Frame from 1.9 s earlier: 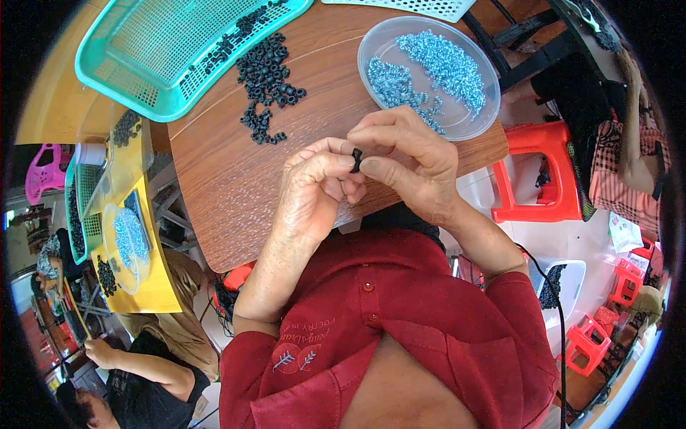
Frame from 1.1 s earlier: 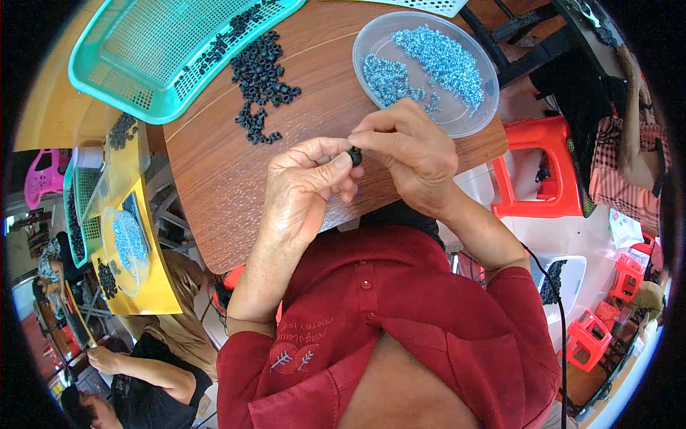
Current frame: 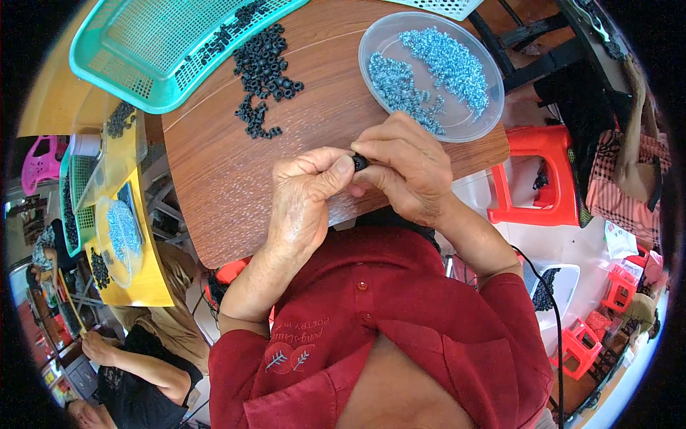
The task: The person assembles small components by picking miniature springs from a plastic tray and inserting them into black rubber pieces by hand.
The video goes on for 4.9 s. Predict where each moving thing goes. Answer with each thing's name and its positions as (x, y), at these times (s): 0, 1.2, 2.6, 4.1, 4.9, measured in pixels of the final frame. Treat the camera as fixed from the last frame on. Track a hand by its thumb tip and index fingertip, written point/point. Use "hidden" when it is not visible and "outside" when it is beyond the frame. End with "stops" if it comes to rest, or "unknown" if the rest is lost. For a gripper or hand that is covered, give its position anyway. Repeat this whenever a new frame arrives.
black rubber cap: hidden hidden (345, 126) (303, 152) (287, 158)
left hand: (349, 160)/(359, 165) (292, 94)/(289, 81) (344, 133)/(344, 118) (299, 159)/(304, 149) (281, 164)/(288, 156)
right hand: (359, 175)/(360, 146) outside (446, 117)/(451, 117) (317, 131)/(325, 133) (297, 93)/(288, 86)

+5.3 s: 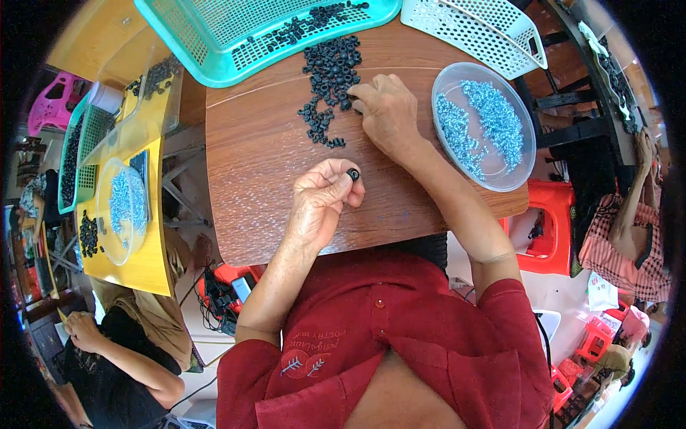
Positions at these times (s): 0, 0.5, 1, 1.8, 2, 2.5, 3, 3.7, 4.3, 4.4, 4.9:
black rubber cap: (353, 174) (350, 175) (350, 174) (352, 146) (357, 147) (381, 156) (398, 168) (405, 175) (408, 178) (407, 179) (405, 172)
small black ring insert: hidden hidden hidden (364, 154) (373, 156) (394, 161) (415, 167) (414, 176) hidden hidden hidden
left hand: (347, 178)/(352, 172) (344, 179)/(351, 174) (344, 177)/(351, 171) (349, 151)/(349, 144) (355, 152)/(350, 142) (375, 160)/(376, 149) (395, 173)/(395, 157) (407, 182)/(402, 166) (407, 184)/(406, 169) (405, 184)/(404, 170) (403, 177)/(403, 163)
right hand: (358, 105)/(354, 95) (360, 79)/(360, 75) (373, 82)/(369, 78) (371, 161)/(370, 147) (376, 175)/(377, 162) (406, 174)/(406, 165) (417, 174)/(416, 158) (419, 182)/(419, 172) (418, 182)/(419, 177) (418, 184)/(419, 178) (418, 177)/(419, 169)

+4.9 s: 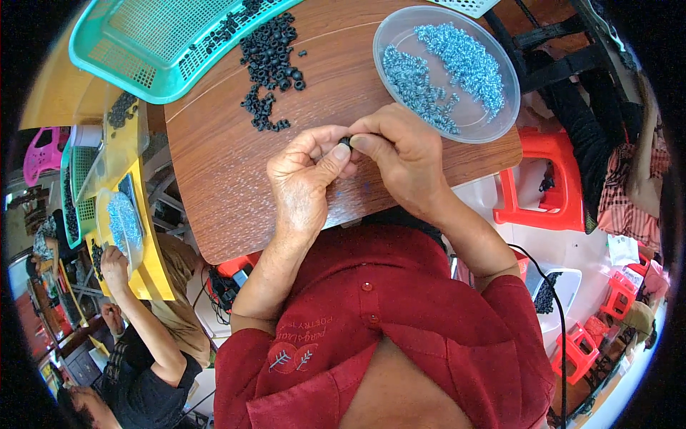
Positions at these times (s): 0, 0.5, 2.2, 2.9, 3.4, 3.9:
black rubber cap: (345, 142) (353, 143) outside hidden hidden hidden
left hand: (345, 148)/(344, 131) (348, 144)/(348, 139) (298, 90)/(295, 77) (306, 88)/(310, 80) (329, 114)/(327, 101) (364, 158)/(361, 147)
right hand: (361, 144)/(358, 135) (370, 159)/(359, 137) outside outside (467, 97)/(463, 88) (462, 99)/(455, 92)

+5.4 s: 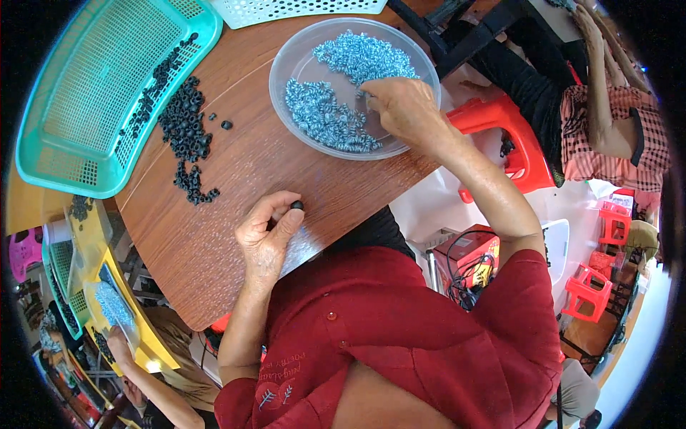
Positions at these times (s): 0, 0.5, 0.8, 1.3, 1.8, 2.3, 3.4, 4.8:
black rubber cap: (297, 206) (297, 206) (298, 205) (287, 203) (278, 204) (271, 207) (229, 216) (247, 208)
small black ring insert: (212, 116) (212, 116) (212, 116) (212, 116) (212, 116) (212, 116) hidden (244, 207)
left hand: (300, 213)/(292, 201) (301, 213)/(293, 201) (301, 213)/(294, 200) (292, 212)/(288, 199) (276, 215)/(275, 196) (271, 217)/(265, 197) (228, 223)/(230, 211) (247, 214)/(246, 197)
right hand: (372, 105)/(371, 97) (374, 99)/(370, 91) (363, 100)/(366, 96) (359, 99)/(368, 99) (295, 197)/(291, 195) (286, 207)/(285, 205) (210, 108)/(213, 104) (258, 205)/(248, 199)

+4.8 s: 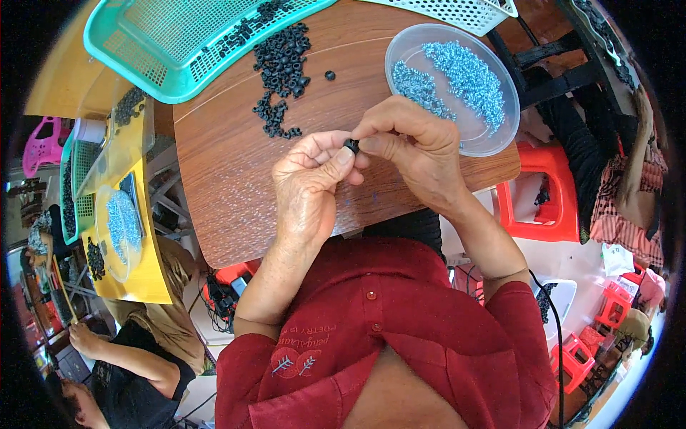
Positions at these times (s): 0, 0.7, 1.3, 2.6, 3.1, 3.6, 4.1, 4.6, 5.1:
black rubber cap: (350, 146) (366, 153) (371, 157) hidden outside hidden hidden hidden hidden
black rubber cap: (330, 75) (330, 75) (330, 75) (330, 75) (332, 92) (335, 114) (339, 140) (332, 162) (333, 162)
left hand: (347, 152)/(347, 138) (362, 155)/(366, 143) (361, 153)/(366, 150) (372, 157)/(381, 166) (325, 81)/(333, 66) (342, 87)/(344, 80) (326, 135)/(338, 131) (317, 158)/(325, 154) (323, 164)/(330, 152)
right hand: (365, 146)/(361, 136) (377, 148)/(372, 142) (384, 168)/(382, 145) (382, 178)/(381, 155) outside outside (362, 143)/(358, 132) (341, 159)/(341, 157) (349, 171)/(337, 158)

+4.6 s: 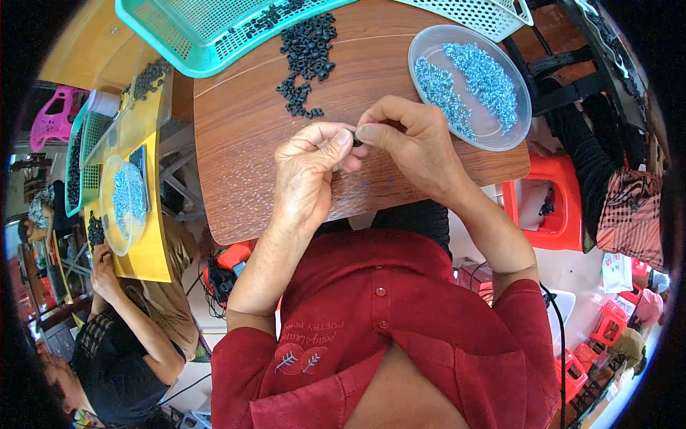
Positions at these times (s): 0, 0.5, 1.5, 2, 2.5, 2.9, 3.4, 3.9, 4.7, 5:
black rubber cap: (356, 139) (357, 140) (378, 160) (380, 162) (381, 144) (369, 147) (353, 194) (336, 252) (305, 203) (301, 180)
miniature metal spring: hidden hidden hidden hidden (441, 114) (381, 145) hidden hidden hidden hidden
left hand: (343, 133)/(350, 131) (347, 140)/(354, 131) (373, 163)/(372, 156) (377, 167)/(375, 160) (375, 151)/(376, 141) (366, 156)/(366, 140) (352, 196)/(349, 175) (328, 239)/(337, 222) (304, 204)/(306, 191) (300, 183)/(304, 172)
right hand: (366, 136)/(366, 135) (373, 148)/(363, 133) (482, 96)/(479, 88) (477, 96)/(476, 91) (447, 122)/(443, 110) (386, 151)/(384, 140) (369, 198)/(364, 185) (359, 257)/(340, 245) (320, 90)/(312, 84) (314, 90)/(303, 87)

